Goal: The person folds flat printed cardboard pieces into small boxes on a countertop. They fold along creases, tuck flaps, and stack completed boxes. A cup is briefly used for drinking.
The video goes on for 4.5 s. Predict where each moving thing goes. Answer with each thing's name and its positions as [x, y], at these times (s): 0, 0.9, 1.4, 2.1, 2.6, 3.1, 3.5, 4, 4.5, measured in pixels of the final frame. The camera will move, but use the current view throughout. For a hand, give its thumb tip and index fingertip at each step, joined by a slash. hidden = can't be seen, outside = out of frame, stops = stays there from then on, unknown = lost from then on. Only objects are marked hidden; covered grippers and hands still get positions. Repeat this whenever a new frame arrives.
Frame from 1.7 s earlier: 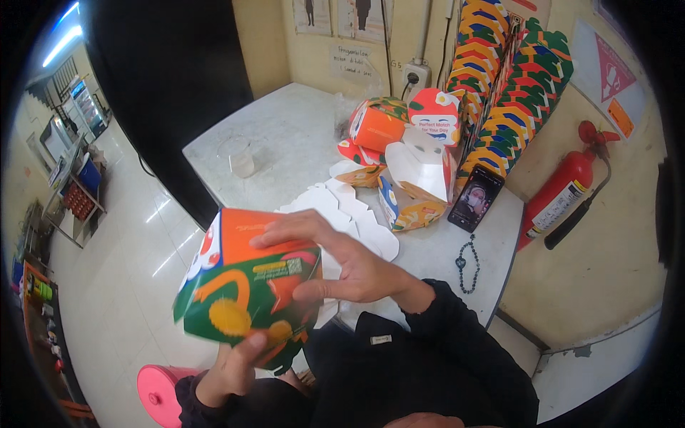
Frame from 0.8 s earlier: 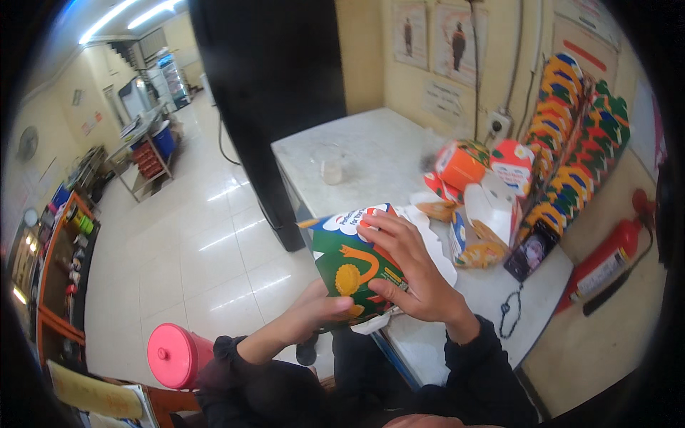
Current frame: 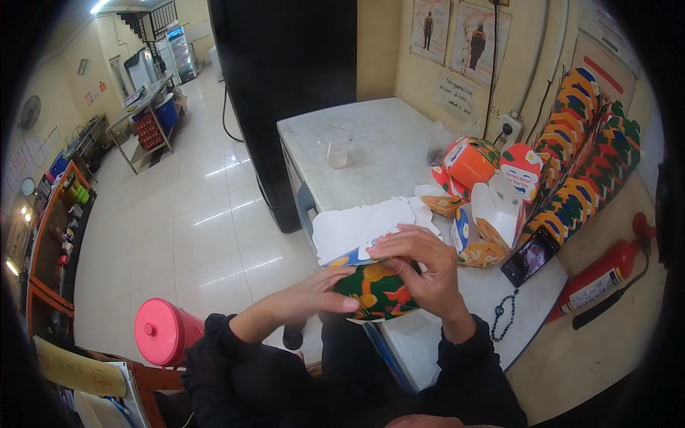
printed cardboard box with green, blue and orange panels: [377, 284] [348, 270] [335, 273] [336, 272] [330, 275] [328, 264] [328, 269] [344, 265] [313, 278]
left hand: [359, 308]/[379, 285] [359, 279]/[354, 252] [344, 286]/[344, 261] [353, 286]/[348, 254] [346, 300]/[344, 266] [346, 305]/[342, 267] [347, 298]/[341, 268] [360, 281]/[355, 264] [322, 300]/[323, 284]
right hand: [384, 259]/[378, 253] [374, 269]/[376, 246] [372, 260]/[360, 238] [377, 260]/[368, 236] [379, 278]/[368, 255] [371, 276]/[367, 235] [372, 280]/[364, 250] [382, 272]/[377, 240] [362, 294]/[345, 268]

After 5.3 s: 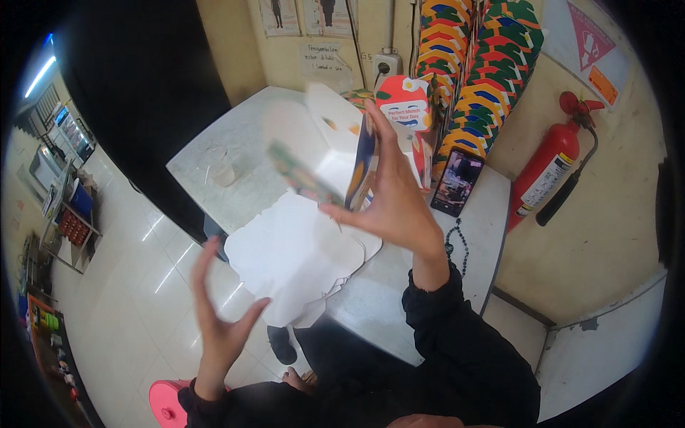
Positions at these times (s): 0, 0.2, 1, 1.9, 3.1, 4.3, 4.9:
printed cardboard box with green, blue and orange panels: [326, 152] [355, 138] [371, 135] [367, 161] stops
printed cardboard box blank with white back: [291, 255] [291, 255] [291, 255] [285, 252] [291, 262] [275, 246] [205, 229]
folded cardboard box with orange base: [359, 102] [359, 102] [359, 102] [359, 102] [259, 77] [388, 61] [381, 97]
left hand: [276, 310]/[213, 252] [310, 333]/[284, 274] [299, 321]/[296, 296] [270, 313]/[278, 301] [294, 325]/[311, 314] [250, 307]/[261, 285] [150, 307]/[152, 287]
right hand: [327, 210]/[369, 105] [351, 171]/[393, 99] [368, 156]/[401, 94] [306, 243]/[284, 198] [288, 50]/[278, 47] [385, 44]/[379, 32] [374, 99]/[379, 84]

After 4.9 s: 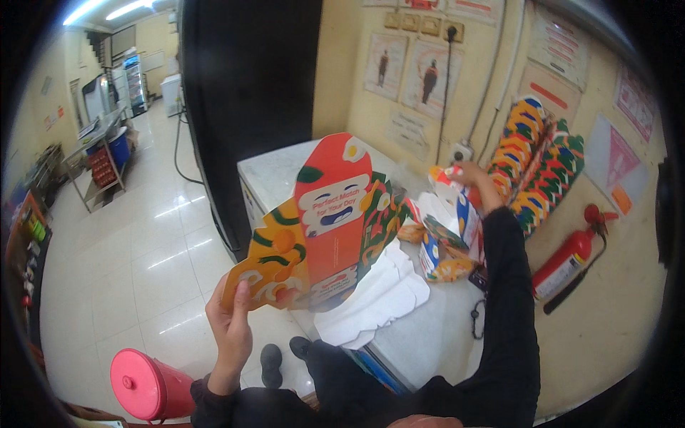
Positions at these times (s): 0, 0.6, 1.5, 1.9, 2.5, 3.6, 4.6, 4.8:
printed cardboard box blank with white back: [326, 235] [368, 250] [311, 306] [310, 293] [317, 320] [316, 300] [318, 308] [342, 286]
folded cardboard box with orange base: [449, 180] [466, 187] stops
left hand: [244, 283]/[246, 266] [291, 290]/[297, 266] [239, 292]/[305, 274] [326, 291]/[319, 273] [320, 322]/[291, 283] [328, 320]/[311, 286] [339, 314]/[324, 288] [343, 324]/[336, 304]
right hand: [447, 180]/[452, 169] [375, 286]/[390, 227] [334, 271]/[326, 259] [340, 271]/[328, 260] [353, 291]/[353, 267] [356, 303]/[357, 278] [368, 285]/[352, 268] [409, 272]/[389, 254]

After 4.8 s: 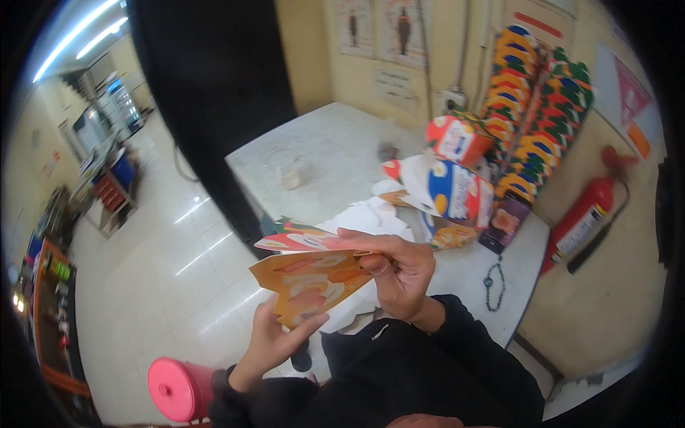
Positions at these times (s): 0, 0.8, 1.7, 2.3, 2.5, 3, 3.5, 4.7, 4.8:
printed cardboard box blank with white back: [316, 273] [302, 251] [285, 256] [314, 238] [303, 262] [325, 297] [278, 275] [278, 307] [278, 309]
left hand: [319, 315]/[311, 293] [299, 319]/[293, 296] [288, 315]/[277, 291] [310, 305]/[302, 285] [292, 325]/[281, 289] [299, 331]/[295, 278] [267, 320]/[231, 284] [303, 347]/[286, 303] [309, 341]/[284, 294]
right hand: [361, 261]/[342, 239] [506, 229]/[546, 210] [506, 211]/[519, 196] [317, 318]/[311, 257] [307, 330]/[295, 258] [336, 323]/[341, 311] [312, 308]/[332, 297] [327, 296]/[328, 216] [328, 291]/[318, 217]

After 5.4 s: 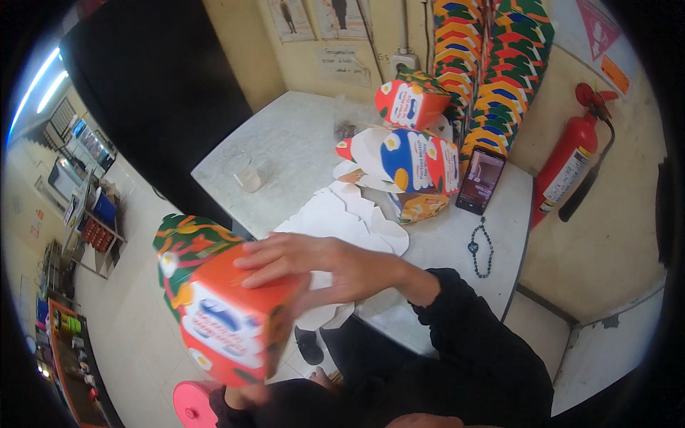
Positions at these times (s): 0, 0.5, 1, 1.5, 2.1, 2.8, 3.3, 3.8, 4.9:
printed cardboard box blank with white back: [230, 300] [263, 274] [280, 270] [251, 267] [264, 293] [223, 249] [242, 282] [239, 255] [303, 335]
left hand: [287, 346]/[273, 312] [261, 330]/[270, 283] [281, 311]/[301, 290] [247, 305]/[247, 273] [248, 309]/[257, 286] [256, 318]/[252, 298] [245, 297]/[251, 283] [266, 323]/[262, 295] [272, 361]/[306, 308]
right hand: [300, 327]/[250, 283] [285, 306]/[251, 242] [284, 311]/[253, 253] [303, 319]/[290, 311] [318, 344]/[301, 323] [285, 300]/[289, 286] [286, 305]/[302, 296] [286, 294]/[305, 275] [310, 347]/[265, 298]

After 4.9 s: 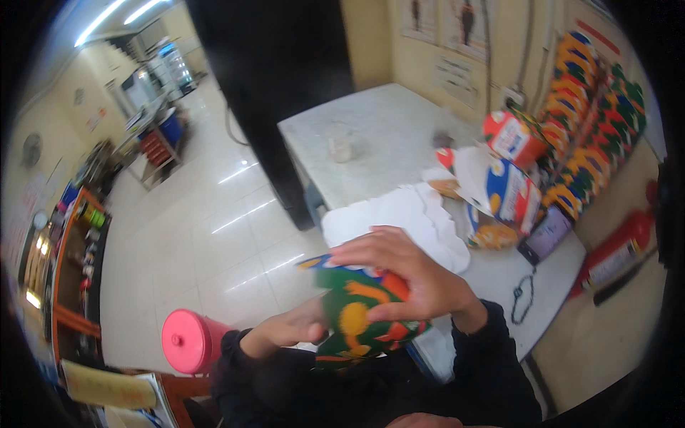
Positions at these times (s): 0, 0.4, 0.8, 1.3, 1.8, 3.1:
printed cardboard box blank with white back: [364, 310] [351, 303] [351, 289] [338, 280] [335, 283] [329, 287]
left hand: [326, 326]/[371, 285] [285, 278]/[365, 278] [329, 303]/[350, 256] [331, 270]/[340, 266] [331, 268]/[340, 262] [315, 276]/[318, 269]
right hand: [365, 324]/[339, 263] [365, 289]/[347, 252] [387, 252]/[362, 234] [360, 288]/[336, 274] [356, 275]/[349, 235] [344, 275]/[330, 261]

